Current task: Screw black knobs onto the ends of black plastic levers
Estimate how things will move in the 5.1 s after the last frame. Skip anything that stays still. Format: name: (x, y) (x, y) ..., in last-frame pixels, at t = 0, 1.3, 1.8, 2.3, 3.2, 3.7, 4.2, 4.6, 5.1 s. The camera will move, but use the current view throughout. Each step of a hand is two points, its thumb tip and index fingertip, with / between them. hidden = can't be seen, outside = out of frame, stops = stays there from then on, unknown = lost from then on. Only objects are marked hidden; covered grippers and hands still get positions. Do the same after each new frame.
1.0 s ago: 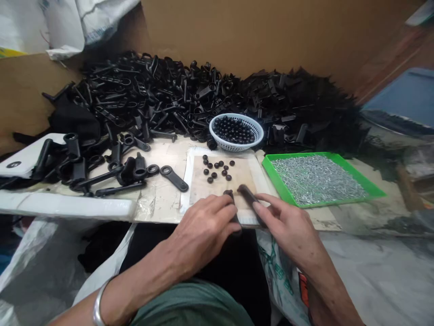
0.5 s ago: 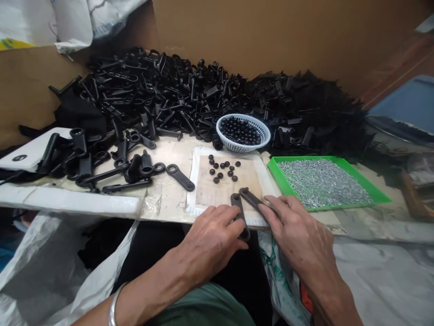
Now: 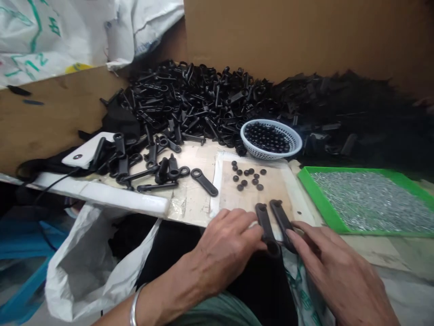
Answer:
black plastic lever: (283, 225) (283, 225) (283, 225) (283, 225) (283, 225) (283, 225) (283, 225) (283, 225) (280, 211)
black plastic lever: (204, 181) (251, 230) (251, 215) stops
black plastic lever: (163, 169) (163, 169) (161, 162) (232, 213) (236, 214) stops
small round black knob: (260, 187) (260, 187) (260, 187) (260, 187) (260, 183) (275, 187) (298, 197) (310, 197) (305, 201)
left hand: (262, 243)/(258, 234) (235, 200)/(234, 201) (168, 173)/(172, 178) (235, 255)/(245, 243) (255, 249)/(258, 239) (259, 249)/(260, 237) (276, 249)/(278, 238) (300, 264)/(296, 239) (296, 250)/(294, 241)

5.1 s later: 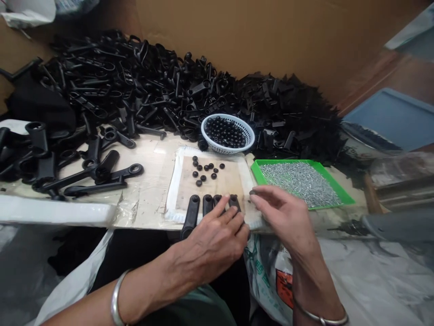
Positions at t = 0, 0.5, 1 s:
small round black knob: (252, 193) (232, 199) (231, 199)
right hand: (251, 195)/(252, 191) (240, 197)/(235, 194) (238, 198)/(236, 201)

